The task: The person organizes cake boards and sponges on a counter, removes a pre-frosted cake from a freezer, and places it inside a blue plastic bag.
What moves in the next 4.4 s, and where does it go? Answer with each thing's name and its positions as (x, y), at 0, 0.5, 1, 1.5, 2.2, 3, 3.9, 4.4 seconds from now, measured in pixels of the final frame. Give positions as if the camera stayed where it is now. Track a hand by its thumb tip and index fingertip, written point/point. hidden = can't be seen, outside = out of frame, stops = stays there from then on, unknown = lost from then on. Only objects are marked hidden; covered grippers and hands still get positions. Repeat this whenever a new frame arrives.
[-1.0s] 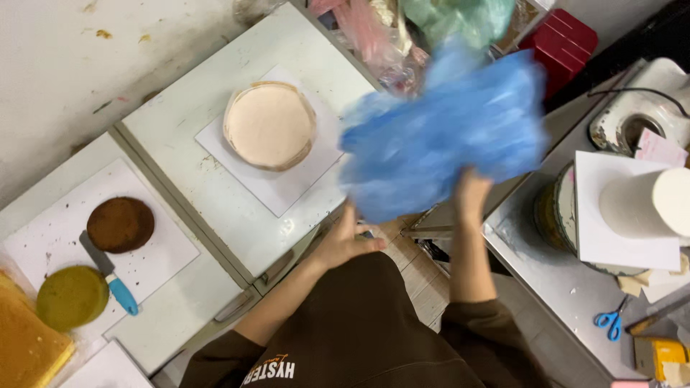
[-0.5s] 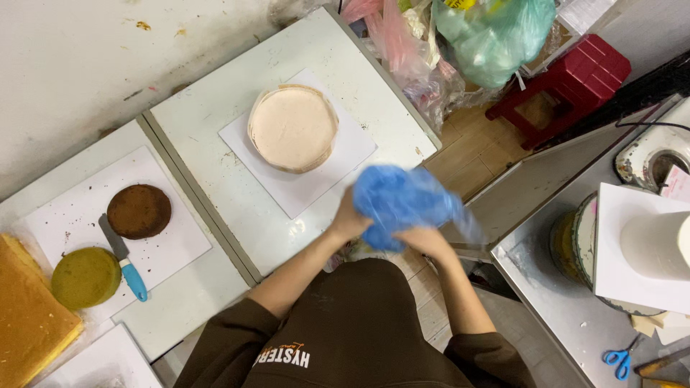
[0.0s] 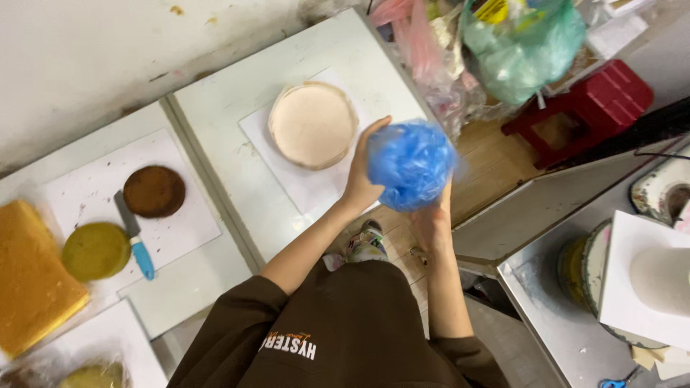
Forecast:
blue plastic bag: (411, 164) (405, 122) (266, 95) (167, 81) (172, 105) (182, 79) (182, 79) hidden
round cream-frosted cake on a white square board: (313, 127) (313, 127) (313, 127) (313, 127) (313, 127) (313, 127) (350, 119) (364, 112)
left hand: (403, 164)/(391, 125) (347, 203)/(344, 169) (245, 122)/(214, 87) (157, 73)/(156, 68) (165, 98)/(153, 72) (312, 214)/(288, 188) (336, 180)/(316, 160) (389, 158)/(379, 158)
right hand: (438, 208)/(437, 160) (397, 157)/(418, 124) (269, 207)/(266, 168) (308, 215)/(305, 195) (325, 234)/(323, 218) (402, 163)/(401, 158) (389, 213)/(376, 197) (435, 184)/(419, 176)

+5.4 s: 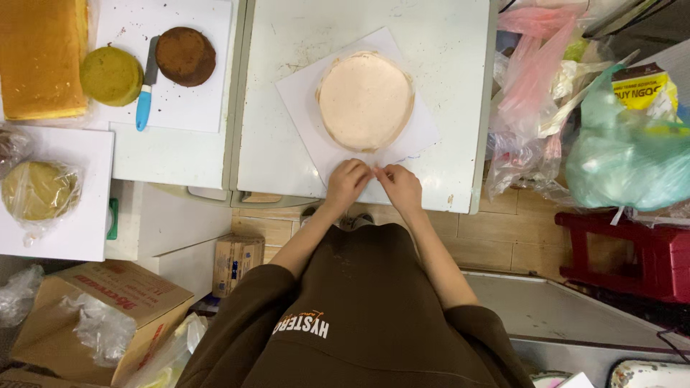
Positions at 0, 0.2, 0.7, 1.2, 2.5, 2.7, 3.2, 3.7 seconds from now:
round cream-frosted cake on a white square board: (365, 102) (365, 102) (363, 104) (364, 103) (372, 110) stops
left hand: (371, 174)/(366, 171) (362, 179)/(357, 170) (361, 181)/(358, 178) (364, 181)/(364, 176) (355, 184)/(359, 169) (354, 183)/(351, 165) (350, 170)/(351, 159) (351, 159)/(347, 159)
right hand: (373, 170)/(383, 177) (363, 175)/(375, 181) (371, 163)/(379, 179) (395, 172)/(401, 186) (360, 172)/(369, 182) (354, 160)/(362, 171) (350, 173)/(353, 167) (410, 189)/(409, 175)

